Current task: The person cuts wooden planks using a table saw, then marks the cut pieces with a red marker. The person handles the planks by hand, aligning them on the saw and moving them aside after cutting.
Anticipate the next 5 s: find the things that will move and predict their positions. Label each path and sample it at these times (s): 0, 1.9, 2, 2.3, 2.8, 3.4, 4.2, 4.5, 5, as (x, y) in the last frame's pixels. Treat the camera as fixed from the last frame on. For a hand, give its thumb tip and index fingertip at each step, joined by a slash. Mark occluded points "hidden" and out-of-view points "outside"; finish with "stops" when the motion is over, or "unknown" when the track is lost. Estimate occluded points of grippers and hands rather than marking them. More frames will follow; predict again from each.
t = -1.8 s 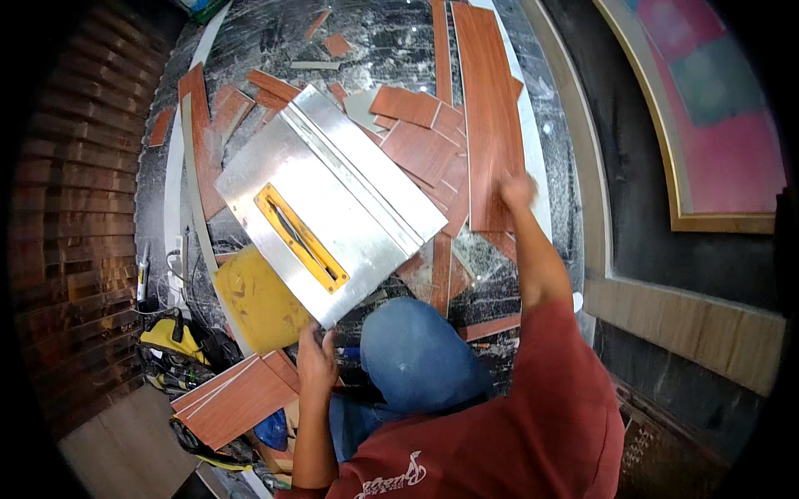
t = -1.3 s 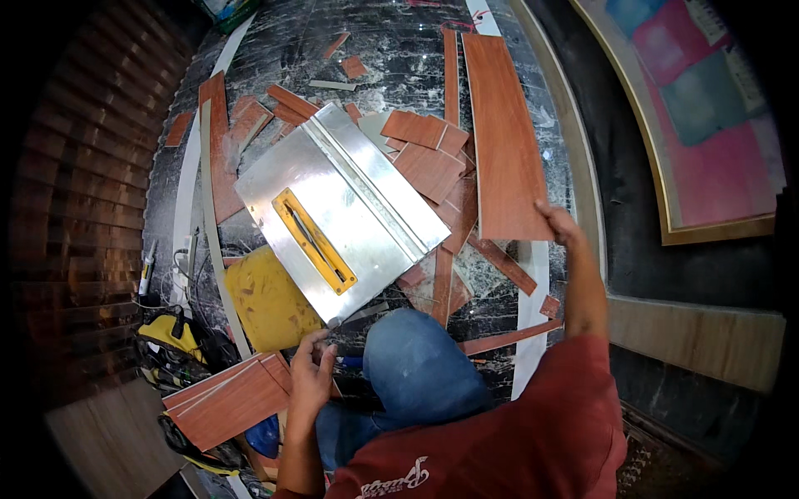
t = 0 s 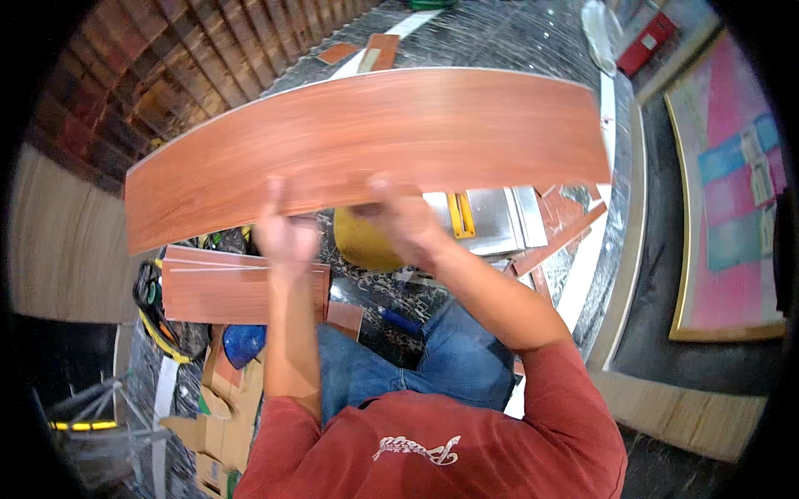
long reddish wood-grain plank: (362, 135) (348, 163) (349, 164) (393, 156) (352, 165) stops
left hand: (268, 189)/(277, 169) (227, 206)/(235, 202) (228, 206)/(235, 202) unknown
right hand: (385, 190)/(372, 182) (405, 174)/(405, 162) (405, 174)/(405, 162) (405, 174)/(406, 162) (403, 175)/(406, 163) (403, 176)/(406, 164) stops

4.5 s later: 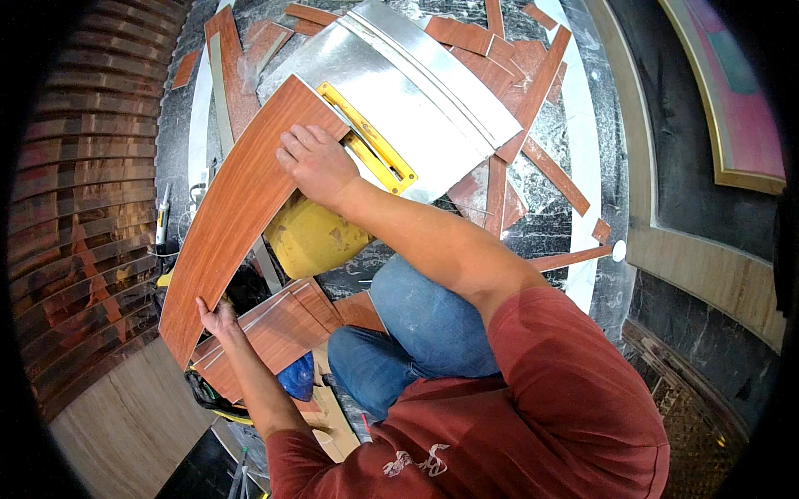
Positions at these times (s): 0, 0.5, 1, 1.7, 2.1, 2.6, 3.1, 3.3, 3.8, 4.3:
long reddish wood-grain plank: (235, 202) (234, 205) (241, 224) (254, 223) (248, 211) (255, 204) (256, 203) (256, 203) (257, 206) (261, 191)
silver table saw with yellow insert: (396, 101) (396, 101) (383, 110) (385, 75) stops
left hand: (195, 299)/(198, 288) (196, 302)/(198, 291) (204, 351)/(204, 338) (228, 335)/(228, 324) (224, 323)/(226, 313) (228, 318)/(230, 307) stops
right hand: (295, 166)/(286, 148) (295, 170)/(286, 151) (472, 145)/(462, 137) (330, 175)/(313, 159) (311, 146)/(300, 130) (313, 140)/(302, 128) (314, 142)/(305, 128) stops

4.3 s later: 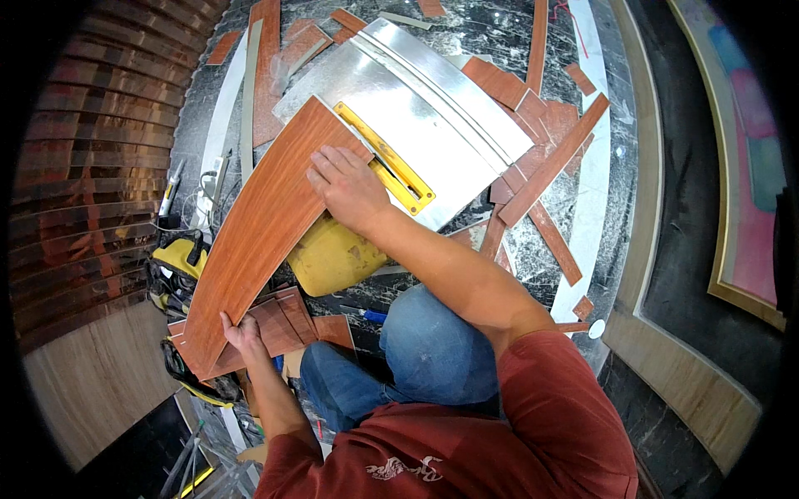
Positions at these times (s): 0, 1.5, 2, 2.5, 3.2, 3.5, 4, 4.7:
long reddish wood-grain plank: (262, 220) (270, 227) (273, 229) (274, 231) stops
right hand: (325, 187)/(318, 171) (332, 195)/(325, 179) (335, 199)/(328, 180) (338, 201)/(329, 184) unknown

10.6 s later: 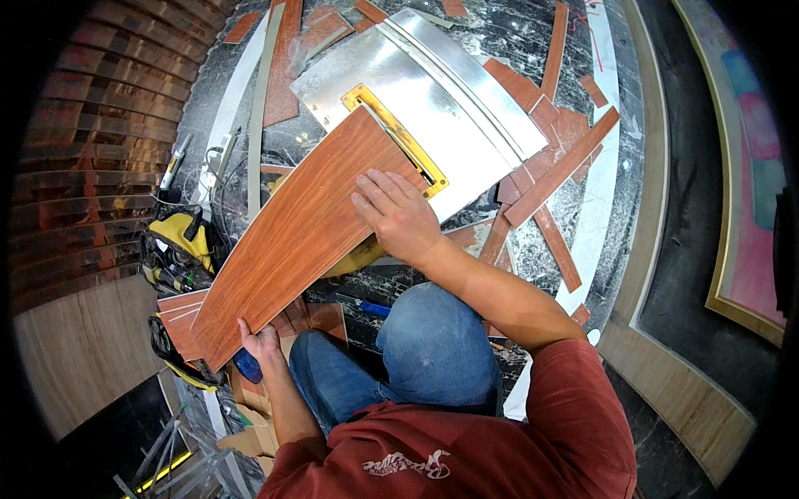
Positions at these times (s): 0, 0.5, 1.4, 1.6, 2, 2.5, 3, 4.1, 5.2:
right hand: (372, 216)/(364, 195) (374, 219)/(366, 198) (379, 222)/(369, 204) (380, 222)/(369, 204) (380, 227)/(372, 206) (384, 228)/(373, 209) (386, 229)/(373, 209) (387, 233)/(376, 214) (389, 235)/(377, 215)

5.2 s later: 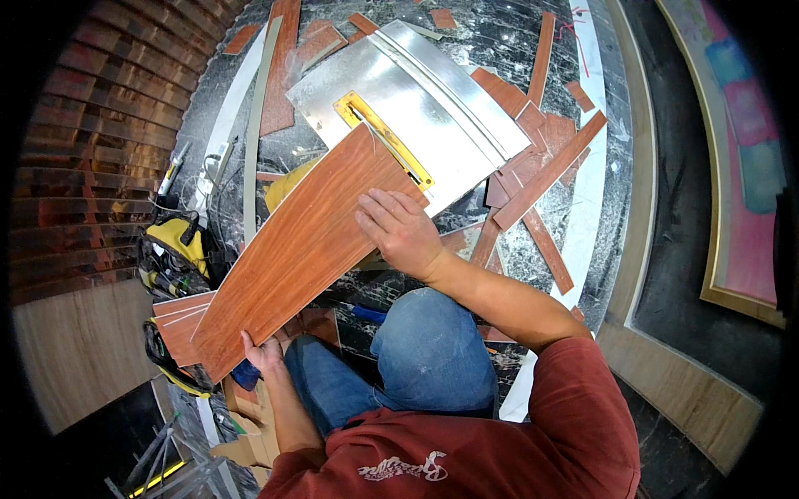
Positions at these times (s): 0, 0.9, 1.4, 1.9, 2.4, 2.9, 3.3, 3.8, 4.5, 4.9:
long reddish wood-grain plank: (297, 245) (275, 235) (217, 250) (151, 476) outside outside outside outside outside outside
silver table saw with yellow insert: (409, 117) (409, 117) (409, 117) (425, 120) (437, 97) (377, 146) (377, 146) hidden hidden hidden
pale grey plank: hidden hidden hidden (333, 465) (333, 465) (333, 465) (333, 465) (333, 465) (349, 465) (289, 491)
left hand: (241, 332)/(244, 320) (225, 336)/(228, 322) (167, 368)/(170, 353) unknown
right hand: (377, 232)/(366, 214) (351, 245)/(336, 226) (457, 16)/(454, 1) (360, 30)/(385, 27) outside (242, 84)/(249, 75) (253, 378)/(257, 372) (306, 451)/(316, 436) (309, 445)/(314, 433) (256, 462)/(257, 456)

